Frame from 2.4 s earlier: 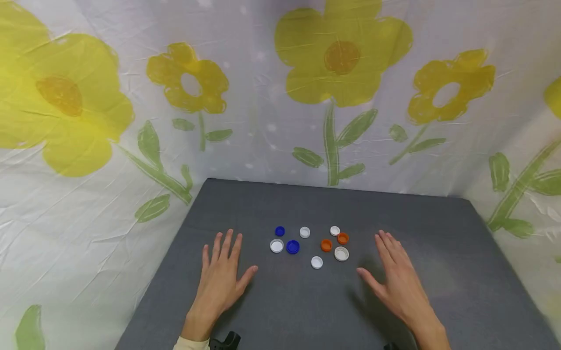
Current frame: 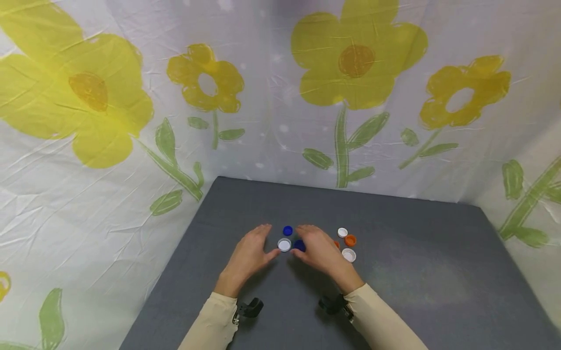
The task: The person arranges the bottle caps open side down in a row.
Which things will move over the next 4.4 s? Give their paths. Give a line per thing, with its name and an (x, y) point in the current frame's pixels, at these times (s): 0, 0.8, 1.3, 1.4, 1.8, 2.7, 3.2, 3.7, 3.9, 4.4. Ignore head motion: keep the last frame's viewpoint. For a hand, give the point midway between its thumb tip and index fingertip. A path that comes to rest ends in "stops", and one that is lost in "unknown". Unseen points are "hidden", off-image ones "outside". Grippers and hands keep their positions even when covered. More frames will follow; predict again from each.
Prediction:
large white bottle cap: (284, 245) (284, 245) (283, 246) (283, 246) (283, 246) (287, 259) (288, 270) (292, 270) (291, 275) (289, 276)
left hand: (270, 238) (276, 242) (276, 245) (277, 246) (276, 245) (278, 260) (281, 271) stops
right hand: (288, 241) (286, 248) (284, 248) (284, 249) (282, 248) (285, 259) (286, 270) stops

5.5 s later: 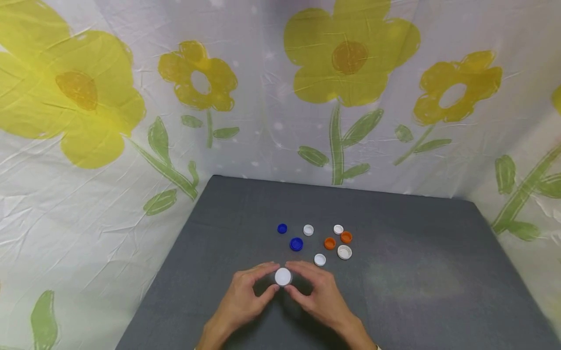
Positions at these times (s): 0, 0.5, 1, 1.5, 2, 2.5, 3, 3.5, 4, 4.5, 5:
large white bottle cap: (283, 277) (276, 288) (271, 298) (270, 303) stops
left hand: (274, 276) (268, 289) (264, 300) (261, 305) (260, 302) (270, 271) (296, 257) (306, 262) stops
right hand: (281, 276) (273, 288) (270, 297) (269, 301) (270, 300) (290, 273) (312, 255) (320, 255) (322, 258) stops

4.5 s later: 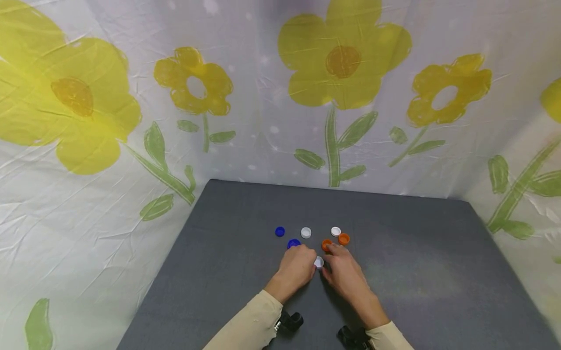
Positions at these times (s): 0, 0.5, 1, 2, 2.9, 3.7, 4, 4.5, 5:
white bottle cap with green logo: (318, 262) (319, 262) (318, 261) (312, 262) (305, 266) (303, 263) (305, 263) (299, 273) (292, 298)
left hand: (307, 263) (307, 264) (308, 264) (304, 264) (299, 266) (298, 264) (295, 261) (291, 274) (284, 299)
right hand: (319, 264) (319, 262) (319, 262) (310, 263) (302, 266) (300, 263) (302, 264) (295, 274) (289, 298)

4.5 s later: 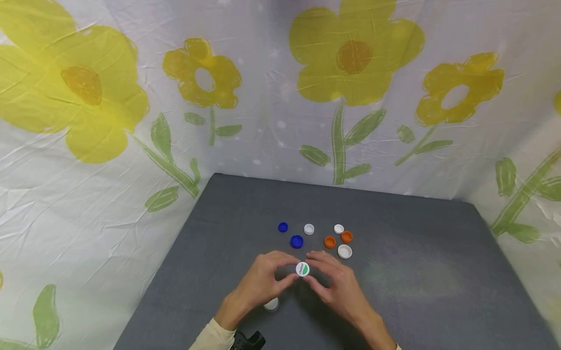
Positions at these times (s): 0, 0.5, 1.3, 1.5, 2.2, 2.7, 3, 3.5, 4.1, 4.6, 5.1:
white bottle cap with green logo: (302, 269) (295, 294) (293, 310) stops
left hand: (295, 270) (287, 295) (285, 311) (285, 311) (282, 287) (282, 259) (282, 254) (285, 247) stops
right hand: (299, 270) (292, 294) (289, 310) (289, 310) (302, 288) (307, 260) (303, 250) (297, 243) stops

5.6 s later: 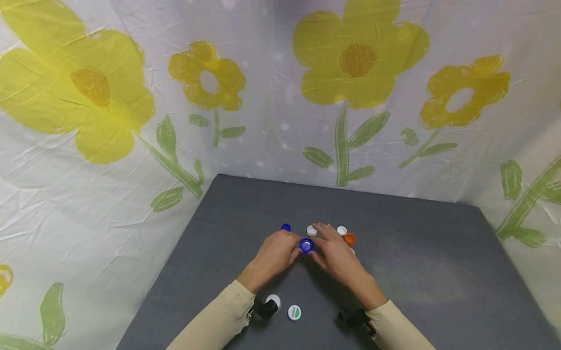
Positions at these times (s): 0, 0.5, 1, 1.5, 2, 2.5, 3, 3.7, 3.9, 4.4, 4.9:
large blue bottle cap: (306, 245) (313, 252) (320, 265) (320, 267) (319, 264) (319, 267) (327, 279) (325, 307) (323, 310) (322, 317) (322, 317)
left hand: (295, 248) (303, 253) (309, 263) (312, 267) (310, 266) (311, 267) (319, 279) (314, 307) (313, 312) (312, 317) (312, 311)
right hand: (305, 245) (312, 253) (318, 265) (316, 268) (320, 263) (317, 267) (322, 279) (320, 307) (319, 309) (318, 316) (324, 305)

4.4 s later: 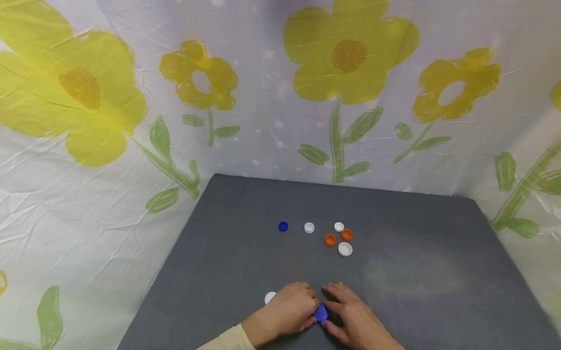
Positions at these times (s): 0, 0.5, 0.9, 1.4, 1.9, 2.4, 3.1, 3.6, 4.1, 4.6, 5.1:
left hand: (310, 313) (309, 307) (314, 284) (326, 255) (331, 250) (333, 248) (334, 248) (337, 249) (338, 251) (336, 252) (332, 259)
right hand: (316, 312) (321, 301) (335, 276) (345, 255) (348, 249) (346, 249) (345, 251) (345, 251) (345, 251) (344, 252) (340, 259)

